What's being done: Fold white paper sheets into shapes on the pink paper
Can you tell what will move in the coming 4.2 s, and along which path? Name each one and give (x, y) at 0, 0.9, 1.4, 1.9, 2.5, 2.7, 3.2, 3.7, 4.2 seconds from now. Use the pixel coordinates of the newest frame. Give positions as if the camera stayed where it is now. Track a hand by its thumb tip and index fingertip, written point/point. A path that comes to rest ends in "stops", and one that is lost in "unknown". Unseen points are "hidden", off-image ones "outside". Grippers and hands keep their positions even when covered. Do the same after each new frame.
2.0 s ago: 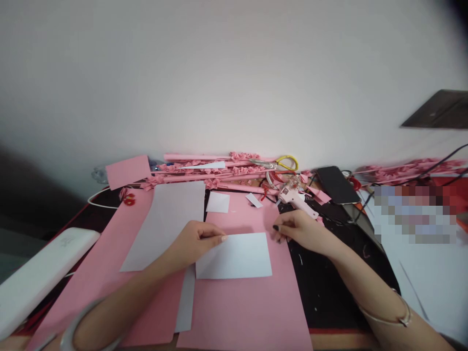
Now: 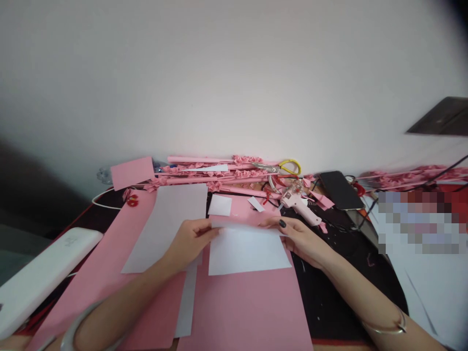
creased white square paper sheet: (249, 244) (248, 236) (246, 227) (247, 254) (244, 270) (243, 272) (237, 254) (242, 263) (270, 228)
left hand: (220, 229)/(217, 239) (227, 237)/(227, 217) (222, 232)/(227, 223) (226, 235)/(231, 231) (236, 249)/(245, 252) (237, 250)/(244, 255) (230, 238)/(234, 243) (233, 243)/(237, 249) (216, 219)/(221, 218)
right hand: (277, 224)/(262, 225) (268, 238)/(264, 214) (269, 232)/(266, 223) (266, 245)/(263, 239) (254, 255)/(241, 258) (253, 252)/(244, 261) (280, 225)/(277, 234) (260, 245)/(258, 255) (285, 219)/(284, 221)

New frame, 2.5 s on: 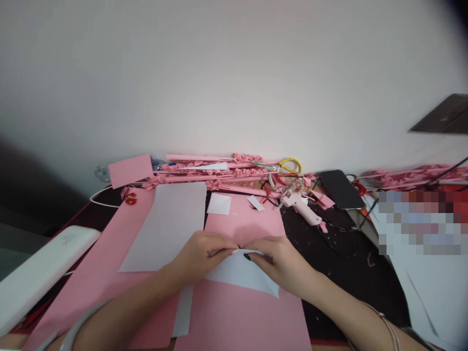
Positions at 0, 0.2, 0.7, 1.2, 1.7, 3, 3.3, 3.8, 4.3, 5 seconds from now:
creased white square paper sheet: (242, 270) (241, 272) (235, 253) (240, 263) (269, 227) (243, 231) (243, 234) (244, 235) (246, 237) (242, 241)
left hand: (234, 248)/(243, 251) (236, 250)/(243, 254) (229, 237)/(233, 242) (232, 242)/(236, 248) (215, 218)/(220, 217) (218, 225)/(220, 224) (216, 223)/(214, 201) (227, 238)/(226, 218) (221, 231)/(226, 230) (224, 251)/(240, 249)
right hand: (252, 254)/(240, 258) (251, 252)/(242, 261) (280, 225)/(277, 234) (259, 244)/(257, 254) (285, 219)/(284, 221) (276, 230)/(261, 230) (270, 225)/(271, 206) (268, 239)/(264, 217) (271, 232)/(269, 236) (260, 248)/(248, 246)

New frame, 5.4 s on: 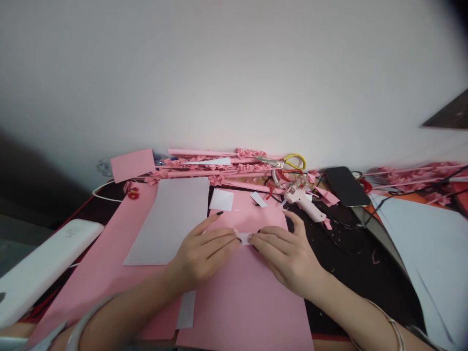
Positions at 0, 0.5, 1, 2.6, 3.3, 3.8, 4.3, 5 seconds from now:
creased white square paper sheet: (245, 238) (247, 229) (251, 219) (245, 219) (248, 260) (248, 260) (247, 250) (246, 233)
left hand: (231, 247)/(240, 245) (226, 238)/(236, 237) (215, 224)/(224, 225) unknown
right hand: (264, 243)/(252, 241) (268, 240)/(260, 224) (287, 230)/(273, 224) (270, 232)/(260, 216) (269, 248)/(258, 236) (270, 244)/(258, 236) (269, 247)/(262, 233) (264, 238)/(262, 220)

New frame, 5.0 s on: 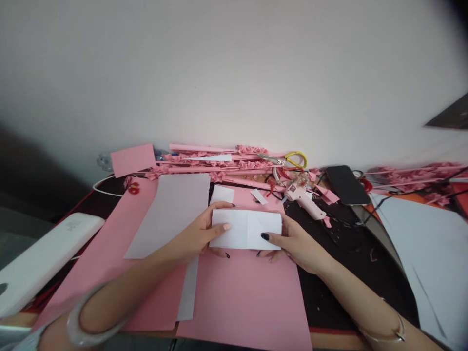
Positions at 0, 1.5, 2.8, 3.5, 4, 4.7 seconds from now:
creased white square paper sheet: (246, 229) (253, 270) (259, 270) (245, 270) (238, 280) (240, 266)
left hand: (232, 224)/(233, 207) (238, 254)/(246, 229) (238, 244)/(244, 232) (239, 248)/(245, 251) (240, 252)/(240, 261) (238, 242)/(238, 250)
right hand: (264, 234)/(262, 217) (253, 252)/(267, 263) (262, 246)/(279, 260) (257, 249)/(248, 259) (257, 256)/(260, 267) (256, 243)/(260, 256)

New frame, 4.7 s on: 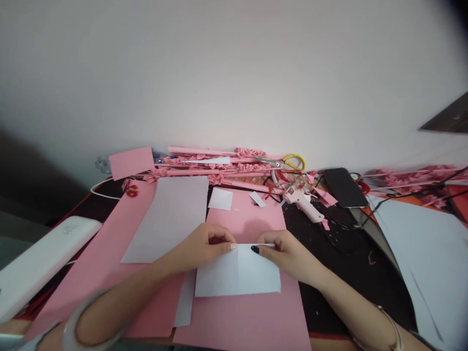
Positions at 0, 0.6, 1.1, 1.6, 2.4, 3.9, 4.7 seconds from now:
creased white square paper sheet: (238, 270) (269, 256) (261, 243) (259, 243) (245, 233) (243, 224) (253, 231)
left hand: (236, 245)/(236, 254) (226, 235)/(223, 244) (229, 242)/(242, 219) (225, 254)/(241, 216) (223, 220)/(222, 222) (224, 231)/(225, 214) (229, 230)/(236, 234)
right hand: (254, 247)/(258, 259) (283, 229)/(284, 239) (275, 229)/(275, 236) (272, 232)/(270, 237) (270, 230)/(261, 230) (266, 232)/(263, 215) (273, 235)/(266, 231)

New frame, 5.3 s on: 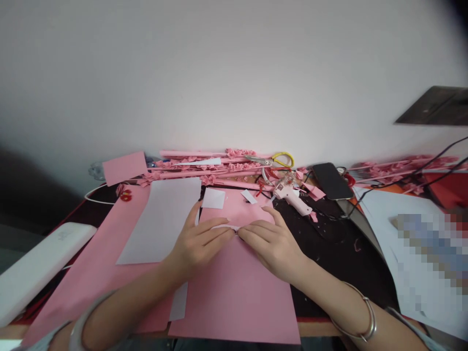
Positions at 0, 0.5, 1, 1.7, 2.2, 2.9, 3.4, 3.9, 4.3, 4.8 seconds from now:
creased white square paper sheet: (235, 228) (236, 207) (239, 228) (246, 217) (250, 216) (252, 221) (234, 217) (259, 231) (252, 245) (238, 222)
smartphone in a cream case: (431, 245) (431, 245) (431, 245) hidden hidden (318, 191) (311, 185) stops
left hand: (224, 235)/(236, 237) (211, 220)/(222, 222) (223, 231)/(232, 232) (211, 220)/(220, 223) (212, 222)/(221, 224) (212, 224)/(222, 226) (211, 223)/(222, 223) (208, 210)/(218, 196) (222, 226)/(232, 222) (214, 215)/(199, 229)
right hand: (250, 235)/(239, 236) (288, 204)/(277, 200) (256, 232)/(247, 231) unknown

